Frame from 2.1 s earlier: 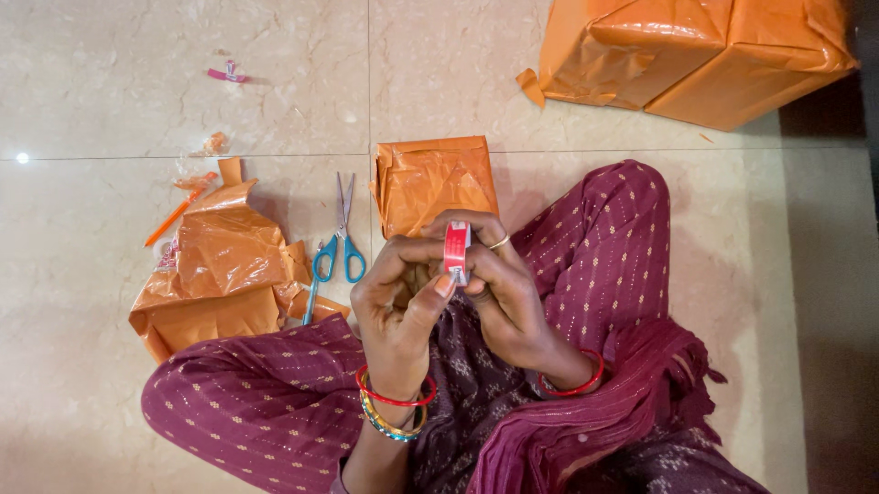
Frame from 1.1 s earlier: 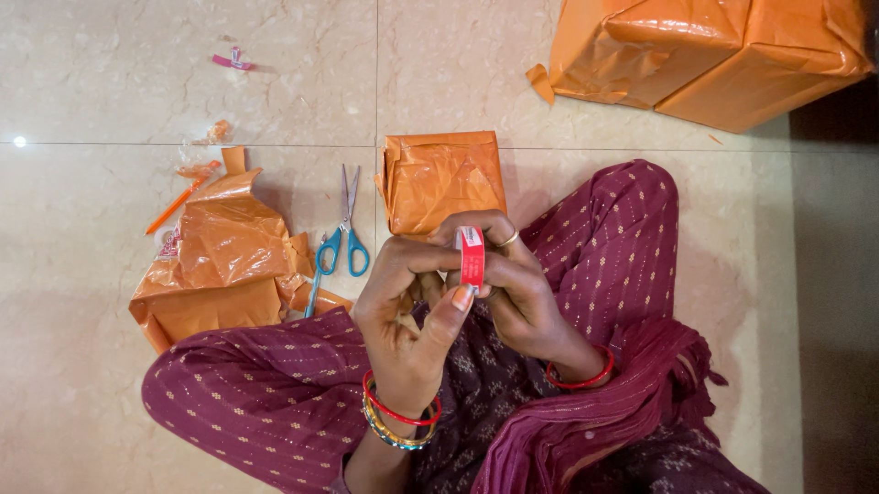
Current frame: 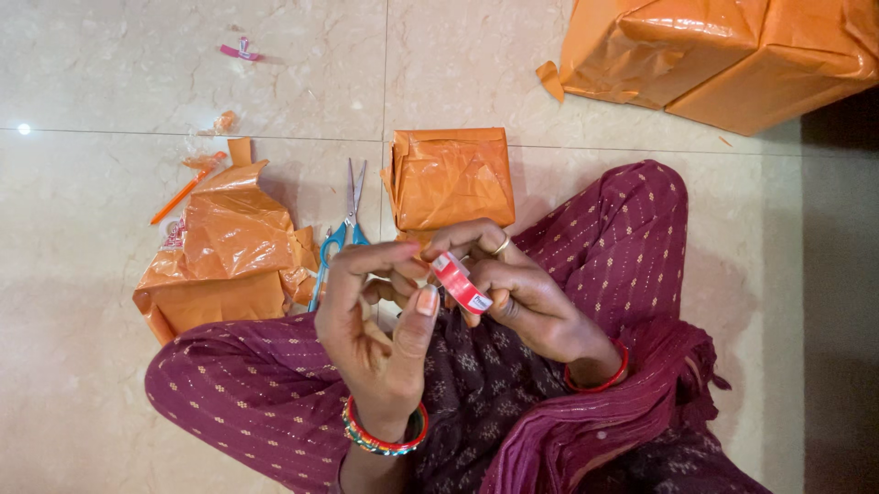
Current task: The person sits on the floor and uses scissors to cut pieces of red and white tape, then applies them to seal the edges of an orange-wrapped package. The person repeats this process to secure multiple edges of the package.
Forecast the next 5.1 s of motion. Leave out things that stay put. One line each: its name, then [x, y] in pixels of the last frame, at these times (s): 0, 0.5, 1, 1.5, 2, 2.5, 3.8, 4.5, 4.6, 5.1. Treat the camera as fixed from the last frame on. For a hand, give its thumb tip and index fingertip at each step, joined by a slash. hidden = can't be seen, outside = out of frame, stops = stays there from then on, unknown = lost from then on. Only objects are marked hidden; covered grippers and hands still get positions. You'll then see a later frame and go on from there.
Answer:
red and white tape roll: [460, 283] [338, 204] [346, 228] stops
small orange-wrapped package: [452, 178] [452, 178] [439, 203] [442, 204] [446, 188] [427, 163] [431, 170] [429, 203] stops
left hand: [438, 293]/[421, 256] [340, 232]/[337, 225] [354, 235]/[346, 231] [376, 209]/[377, 189] [376, 218]/[378, 201] [385, 209]/[355, 172] [389, 206]/[366, 183] [384, 217]/[397, 188] [380, 217]/[405, 210] [410, 224]/[404, 201]
right hand: [494, 296]/[481, 318] [507, 186]/[491, 181] [502, 181]/[507, 154] [514, 173]/[474, 174] [517, 172]/[493, 149] [452, 233]/[445, 163] [436, 212]/[457, 156] [450, 223]/[429, 156] [459, 220]/[426, 167] [452, 245]/[429, 215]

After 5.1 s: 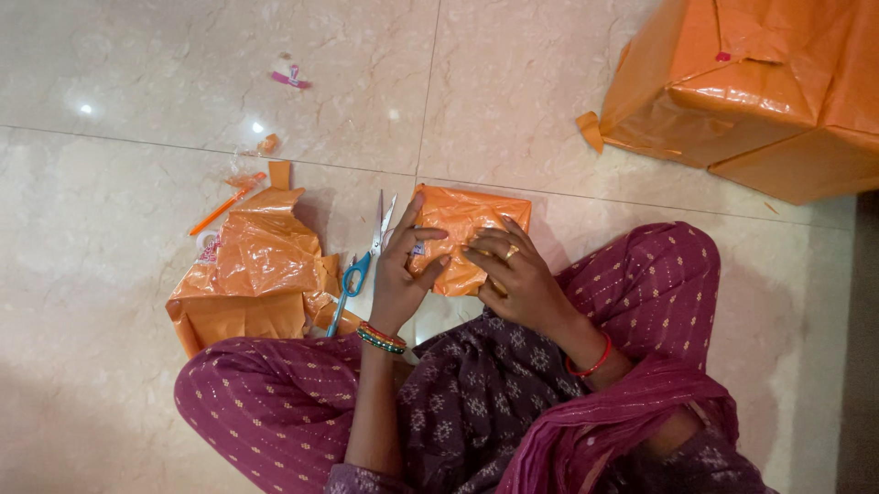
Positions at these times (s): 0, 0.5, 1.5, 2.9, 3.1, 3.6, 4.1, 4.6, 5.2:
small orange-wrapped package: [470, 240] [475, 245] [476, 266] stops
pink tape scrap: [290, 78] [290, 78] [290, 78] [282, 87] [301, 115] [331, 186] stops
clear tape scrap with orange paper: [268, 143] [268, 143] [419, 187] hidden [393, 186] stops
left hand: [447, 257]/[445, 235] [441, 251]/[424, 202] [368, 218]/[380, 190] [293, 93]/[290, 81] [305, 115]/[303, 107] [350, 141]/[344, 123] [341, 133]/[342, 128] [362, 148]/[346, 133] [328, 139]/[332, 136]
right hand: [486, 280]/[467, 251] [453, 230]/[463, 227] [446, 231]/[455, 183] [410, 290]/[386, 259] [411, 280]/[394, 253] [417, 281]/[403, 264] [418, 281]/[406, 264] [422, 275]/[411, 265] [436, 263]/[415, 253]

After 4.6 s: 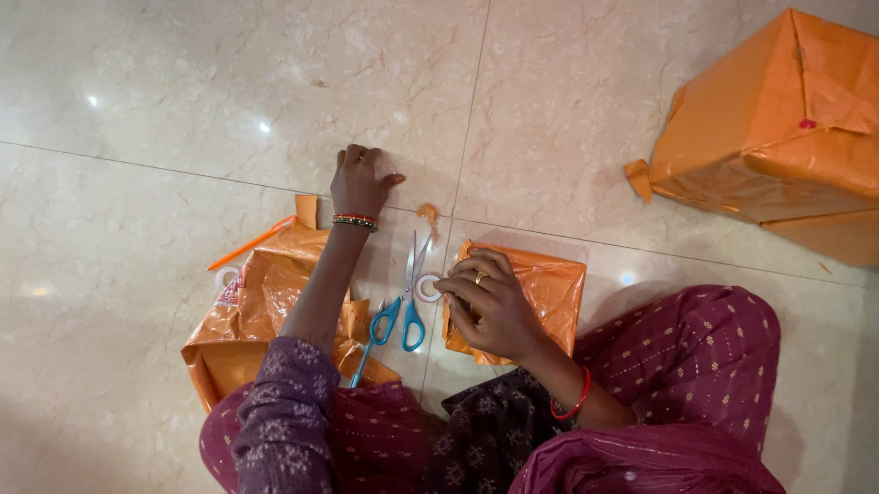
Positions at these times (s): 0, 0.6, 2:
left hand: [394, 174]/[381, 159] [364, 163]/[368, 161] [493, 300]/[485, 289]
right hand: [450, 298]/[441, 287] [464, 287]/[445, 275] [504, 299]/[501, 292]

